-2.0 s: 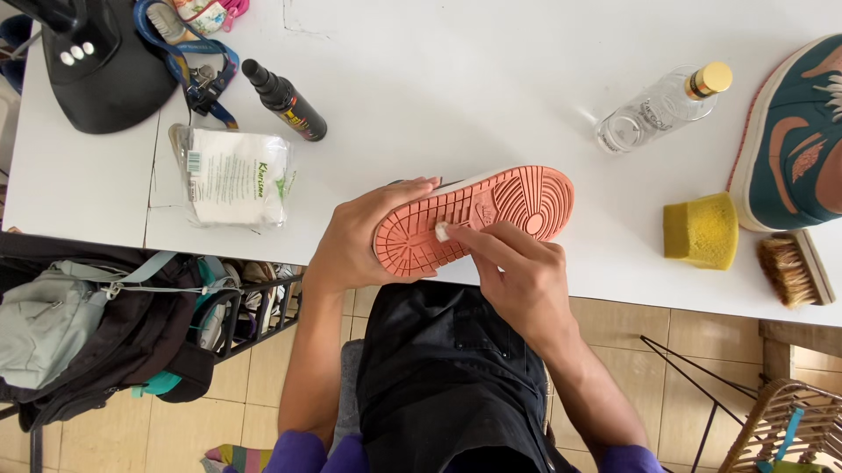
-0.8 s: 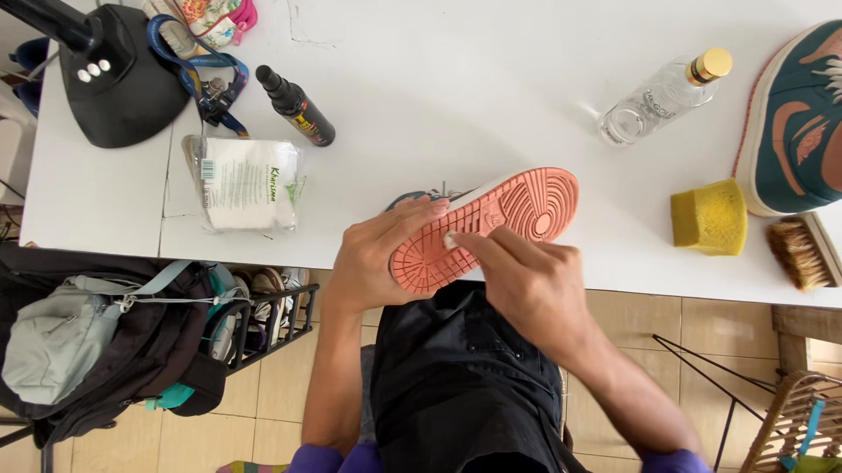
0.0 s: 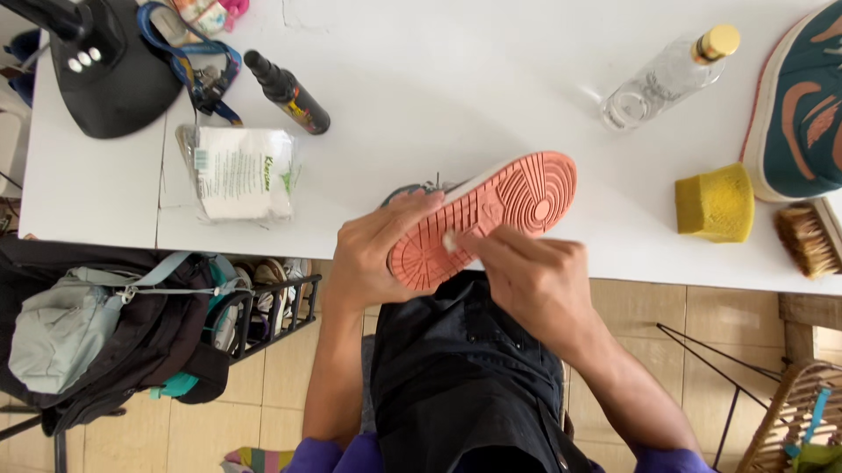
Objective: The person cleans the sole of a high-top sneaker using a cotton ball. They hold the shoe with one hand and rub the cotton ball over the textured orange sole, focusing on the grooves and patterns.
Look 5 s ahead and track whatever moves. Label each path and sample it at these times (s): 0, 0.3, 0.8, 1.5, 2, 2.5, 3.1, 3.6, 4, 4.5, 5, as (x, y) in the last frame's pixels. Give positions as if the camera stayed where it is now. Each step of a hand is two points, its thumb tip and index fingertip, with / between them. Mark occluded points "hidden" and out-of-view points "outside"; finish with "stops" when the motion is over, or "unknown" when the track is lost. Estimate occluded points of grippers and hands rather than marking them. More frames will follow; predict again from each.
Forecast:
white cotton ball: (450, 242) (447, 230) (444, 238) (445, 227) (443, 225) (438, 239) (441, 238) (447, 234) (451, 241) (445, 236) (472, 216)
right hand: (484, 240)/(466, 248) (483, 229)/(455, 234) (474, 233)/(457, 245) (475, 234)/(459, 239) (476, 228)/(457, 235) (474, 239)/(454, 249) (480, 263)/(450, 245) (494, 264)/(459, 243) (488, 266)/(462, 249) (480, 234)/(464, 242) (504, 211)/(488, 223)

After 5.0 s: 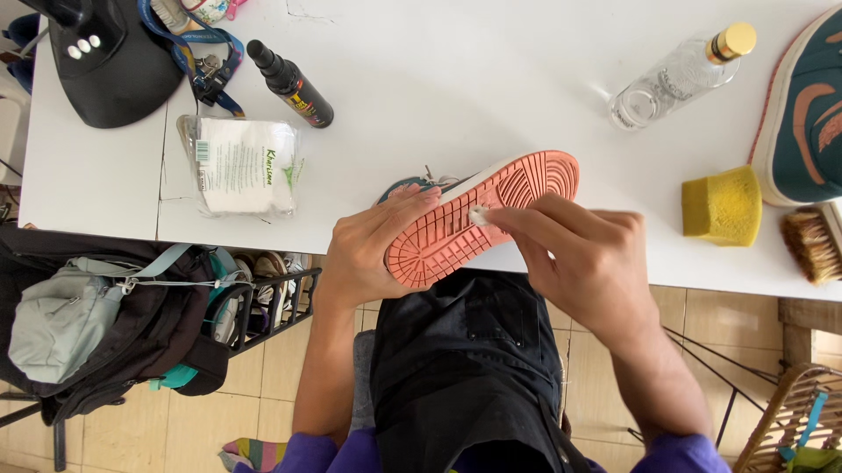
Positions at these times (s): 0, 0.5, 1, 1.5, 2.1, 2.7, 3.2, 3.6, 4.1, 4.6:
teal and orange high-top sneaker: (476, 210) (485, 214) (491, 211) (497, 209) (493, 197) (494, 200) (492, 195) (489, 203) (486, 210) (477, 212)
white cotton ball: (478, 215) (457, 246) (469, 239) (498, 254) (489, 243) (487, 253) (482, 238) (465, 245) (463, 230) (459, 233)
left hand: (453, 269)/(442, 204) (466, 270)/(453, 207) (473, 257)/(463, 204) (463, 240)/(477, 209) (473, 240)/(469, 200) (472, 247)/(471, 215) (474, 243)/(470, 204) (467, 253)/(456, 204) (457, 259)/(451, 202) (454, 268)/(447, 205)
right hand: (511, 211)/(494, 223) (497, 260)/(475, 254) (509, 243)/(490, 251) (529, 253)/(515, 242) (517, 248)/(505, 253) (506, 256)/(497, 249) (518, 246)/(491, 240) (489, 249)/(477, 254) (495, 236)/(474, 238) (489, 232)/(472, 243)

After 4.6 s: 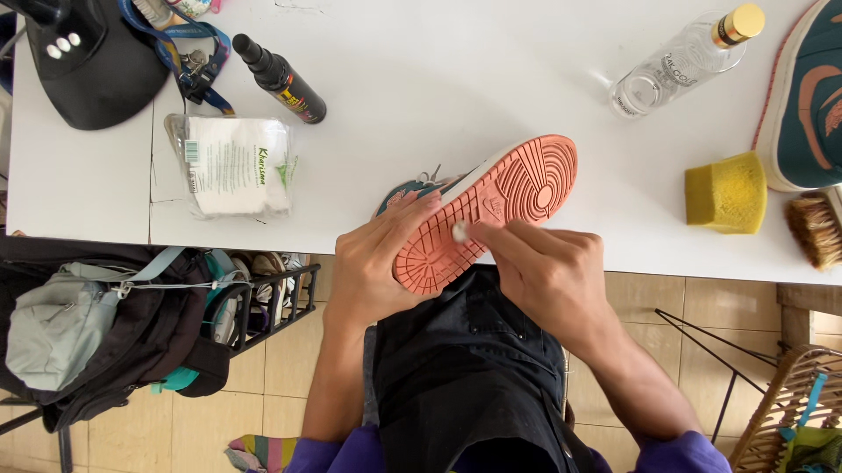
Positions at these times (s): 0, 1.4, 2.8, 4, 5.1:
teal and orange high-top sneaker: (479, 209) (475, 194) (459, 188) (466, 185) (433, 170)
white cotton ball: (460, 231) (463, 240) (523, 198) (539, 212) (507, 182)
left hand: (456, 267)/(447, 204) (464, 308)/(464, 214) (444, 261)/(443, 251) (427, 254)/(434, 245) (418, 249)/(426, 246)
right hand: (491, 230)/(474, 241) (472, 239)/(467, 237) (530, 205)/(519, 203) (546, 219)/(543, 213) (511, 199)/(502, 188)

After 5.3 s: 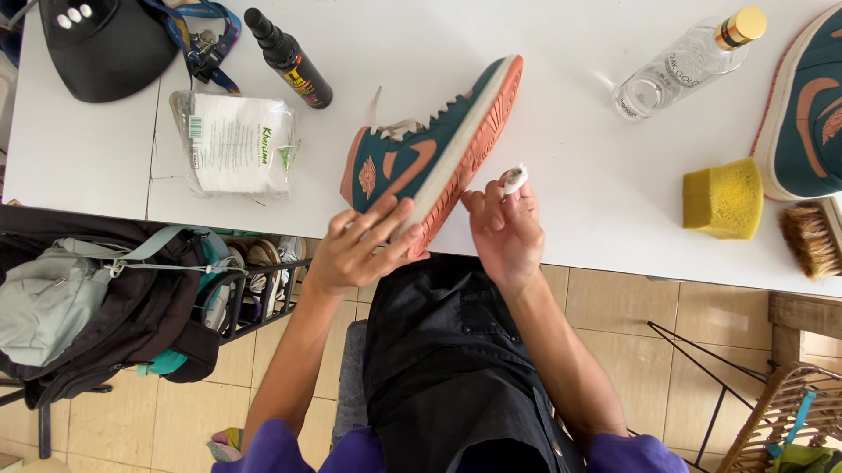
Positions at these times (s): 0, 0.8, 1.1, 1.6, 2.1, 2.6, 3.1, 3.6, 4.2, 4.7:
teal and orange high-top sneaker: (433, 159) (438, 169) (463, 189) (478, 197) (484, 200) (484, 201) (494, 203) (503, 208) stops
white cotton ball: (513, 179) (468, 201) (463, 216) (464, 219) (473, 238) (472, 231) (488, 242) (503, 235) (513, 237) (501, 249)
left hand: (414, 245)/(422, 227) (435, 246)/(392, 177) (448, 259)/(418, 187) (458, 245)/(444, 198) (463, 246)/(452, 203) (465, 246)/(456, 203) (469, 242)/(468, 208) (469, 242)/(485, 215) (466, 242)/(473, 213) (479, 253)/(482, 222)
right hand: (514, 194)/(504, 187) (474, 208)/(470, 194) (481, 223)/(472, 219) (497, 225)/(477, 227) (496, 240)/(482, 248) (493, 235)/(478, 240) (534, 268)/(501, 250) (545, 247)/(518, 241) (534, 246)/(525, 243) (546, 275)/(511, 256)

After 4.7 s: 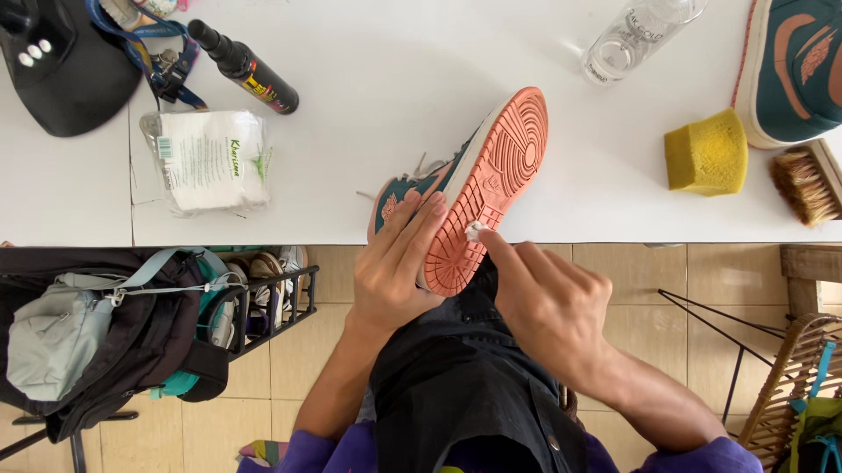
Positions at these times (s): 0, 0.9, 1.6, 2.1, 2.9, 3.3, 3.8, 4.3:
white cotton ball: (474, 231) (495, 229) (481, 232) (483, 226) (474, 226) (467, 217) (465, 224) (460, 216)
left hand: (454, 238)/(450, 206) (444, 242)/(461, 217) (461, 240)/(451, 207) (458, 238)/(458, 210) (458, 239)/(447, 206) (452, 236)/(439, 200) (448, 232)/(438, 197) (457, 237)/(437, 193)
right hand: (522, 252)/(485, 237) (507, 232)/(499, 242) (503, 237)/(499, 251) (502, 230)/(496, 245) (491, 227)/(486, 238) (488, 218)/(481, 229) (485, 225)/(475, 232) (475, 222)/(468, 227)

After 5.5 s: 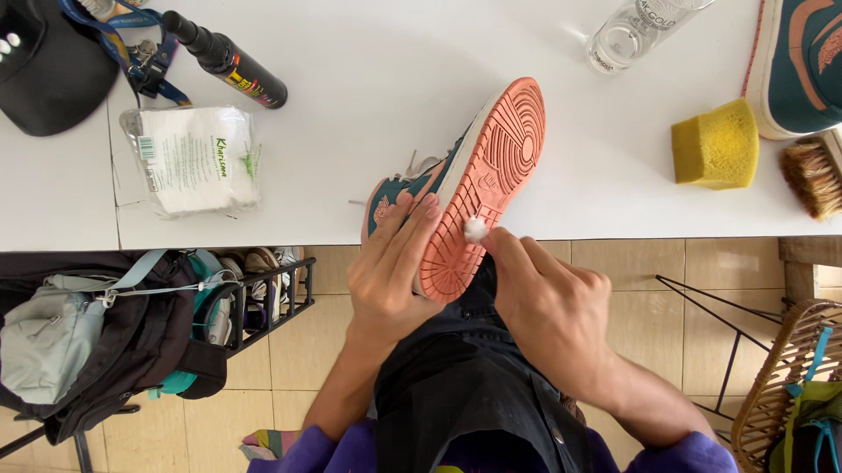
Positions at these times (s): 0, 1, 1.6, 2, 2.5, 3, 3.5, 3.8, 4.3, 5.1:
teal and orange high-top sneaker: (466, 188) (454, 186) (451, 209) (453, 204) (457, 204) (473, 206) (489, 202) (469, 187) (473, 143) (474, 142)
white cotton ball: (475, 229) (468, 234) (498, 211) (462, 233) (463, 231) (462, 243) (479, 229) (483, 206) (483, 235) (475, 256)
left hand: (461, 244)/(440, 210) (440, 238)/(441, 209) (432, 265)/(412, 207) (434, 274)/(412, 201) (438, 264)/(414, 198) (470, 276)/(433, 209) (484, 265)/(449, 213) (448, 242)/(439, 198) (453, 210)/(457, 211) (483, 270)/(478, 252)
right hand: (501, 241)/(492, 245) (493, 237)/(492, 246) (515, 217)/(504, 229) (484, 240)/(476, 240) (481, 234)/(476, 211) (488, 246)/(478, 248) (496, 236)/(492, 233) (500, 209)/(491, 204) (492, 233)/(487, 226) (493, 253)/(490, 246)

